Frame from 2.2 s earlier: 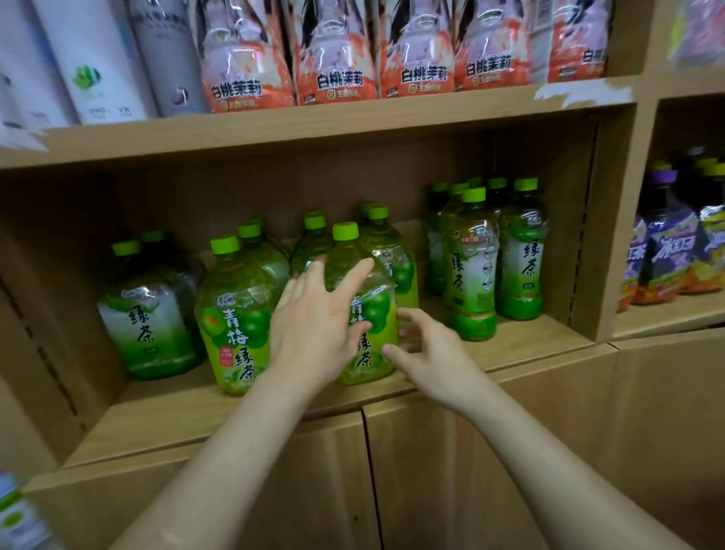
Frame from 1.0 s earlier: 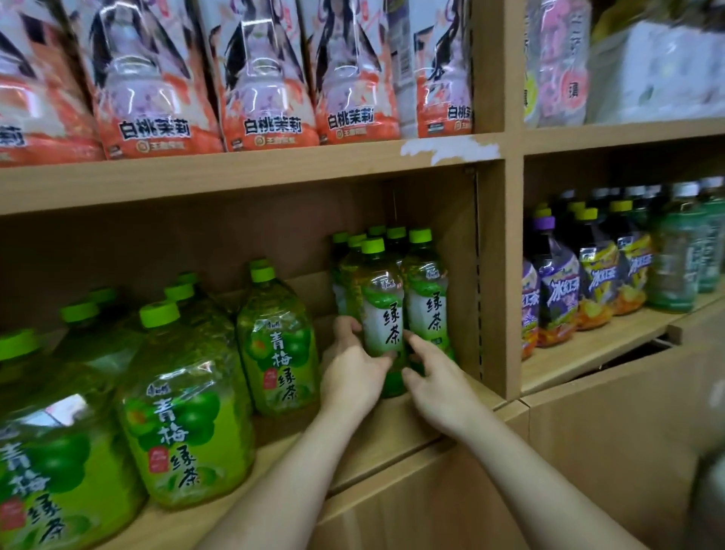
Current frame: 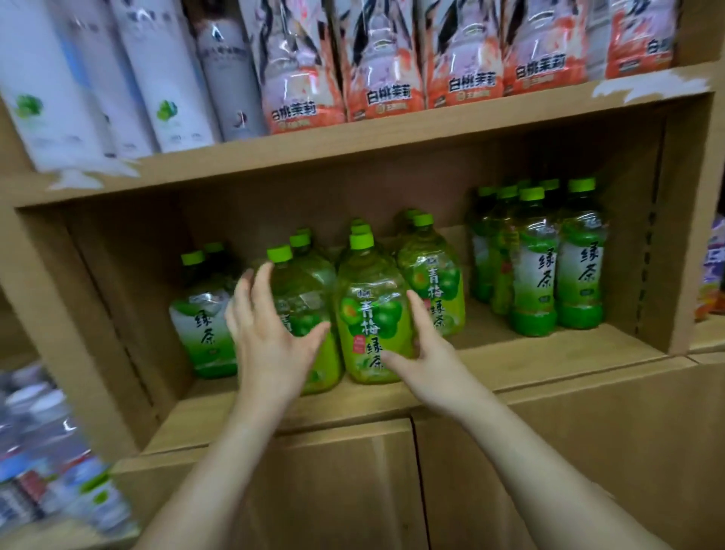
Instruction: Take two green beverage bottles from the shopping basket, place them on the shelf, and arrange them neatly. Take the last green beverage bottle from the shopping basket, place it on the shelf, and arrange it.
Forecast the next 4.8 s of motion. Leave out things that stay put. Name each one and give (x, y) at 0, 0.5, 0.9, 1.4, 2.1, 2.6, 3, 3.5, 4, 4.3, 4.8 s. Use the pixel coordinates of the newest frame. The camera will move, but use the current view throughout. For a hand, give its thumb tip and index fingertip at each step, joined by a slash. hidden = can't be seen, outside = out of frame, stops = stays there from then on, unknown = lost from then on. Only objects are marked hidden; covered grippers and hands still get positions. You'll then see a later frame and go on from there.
large green plum tea bottle: hidden hidden hidden hidden hidden hidden hidden hidden hidden outside (471, 317)
left hand: (326, 325)/(269, 266) (335, 340)/(262, 287) (340, 342)/(265, 286) (465, 333)/(466, 290) outside unknown
right hand: (378, 350)/(405, 286) (384, 353)/(416, 279) (384, 365)/(416, 282) (559, 392)/(533, 334) unknown

